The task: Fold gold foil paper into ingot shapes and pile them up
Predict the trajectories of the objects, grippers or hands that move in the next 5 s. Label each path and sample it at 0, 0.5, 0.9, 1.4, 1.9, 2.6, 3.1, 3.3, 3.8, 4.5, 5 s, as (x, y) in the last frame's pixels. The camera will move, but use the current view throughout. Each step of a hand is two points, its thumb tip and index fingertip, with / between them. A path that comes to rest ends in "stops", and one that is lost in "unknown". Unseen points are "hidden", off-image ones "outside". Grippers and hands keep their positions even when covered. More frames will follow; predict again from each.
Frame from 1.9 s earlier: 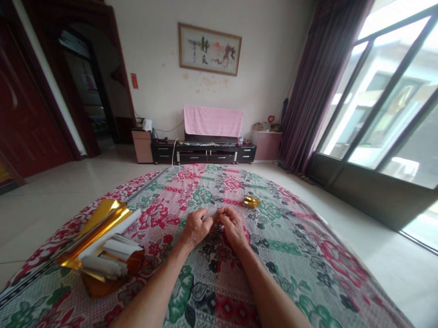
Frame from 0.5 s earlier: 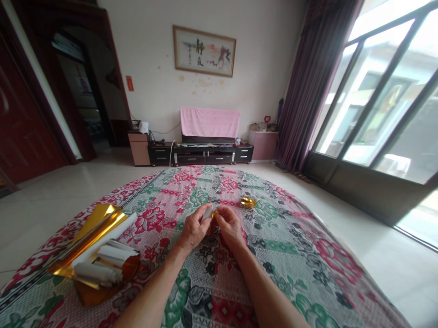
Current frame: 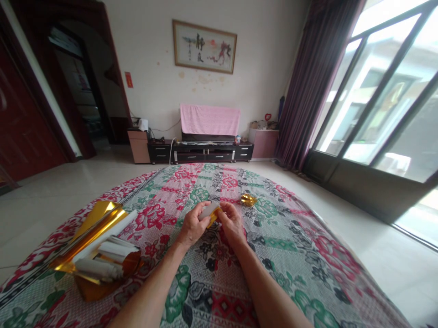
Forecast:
small gold foil sheet with white backing: (211, 212) (213, 209) (213, 208) (211, 211) (210, 218) (211, 221) (211, 223) (208, 223) (208, 224) (210, 224) (213, 223)
left hand: (210, 218)/(211, 204) (201, 203)/(206, 203) (211, 214)/(212, 214) (207, 213)/(205, 202) (204, 218)/(208, 216) (207, 222)/(212, 224) (205, 223)/(209, 223) (204, 223)/(208, 222) (204, 225)/(206, 224) stops
right hand: (219, 210)/(221, 205) (221, 208)/(223, 203) (222, 208)/(224, 202) (219, 210)/(220, 203) (218, 216)/(214, 208) (217, 217)/(215, 221) (216, 217)/(214, 219) (213, 220)/(210, 223) (212, 223)/(211, 223) (211, 220)/(213, 220) (218, 216)/(219, 217)

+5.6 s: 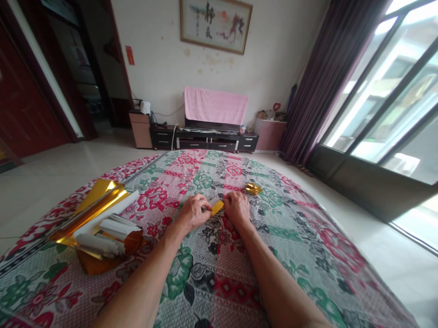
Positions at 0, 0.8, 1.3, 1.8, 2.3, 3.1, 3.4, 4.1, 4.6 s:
right hand: (228, 199)/(226, 198) (214, 212)/(212, 213) (216, 209)/(215, 214) (220, 217)/(212, 218) (218, 215)/(211, 215) (215, 212)/(213, 214) (216, 209)/(214, 213) stops

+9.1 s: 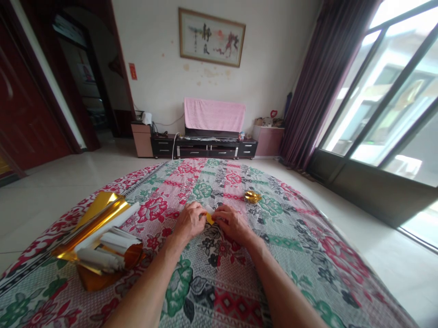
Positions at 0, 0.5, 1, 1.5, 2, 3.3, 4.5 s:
right hand: (217, 219)/(211, 219) (217, 220)/(212, 220) (217, 215)/(215, 218) (220, 223)/(213, 216) (217, 220)/(214, 221) (221, 220)/(217, 221) (227, 216)/(218, 216)

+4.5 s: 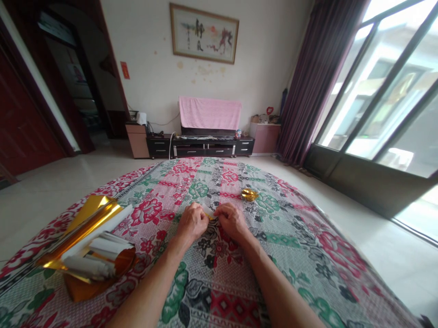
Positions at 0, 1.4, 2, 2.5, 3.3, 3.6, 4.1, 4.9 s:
left hand: (202, 215)/(202, 220) (200, 217)/(205, 212) (202, 217)/(206, 217) (205, 217)/(208, 213) (204, 217)/(206, 203) (204, 216)/(206, 197) (205, 223)/(210, 218) (199, 218)/(207, 218)
right hand: (223, 216)/(214, 216) (212, 215)/(211, 216) (213, 215)/(212, 215) (221, 213)/(212, 211) (218, 216)/(209, 209) (214, 216)/(203, 210) (213, 216)/(205, 213) (215, 219)/(205, 212)

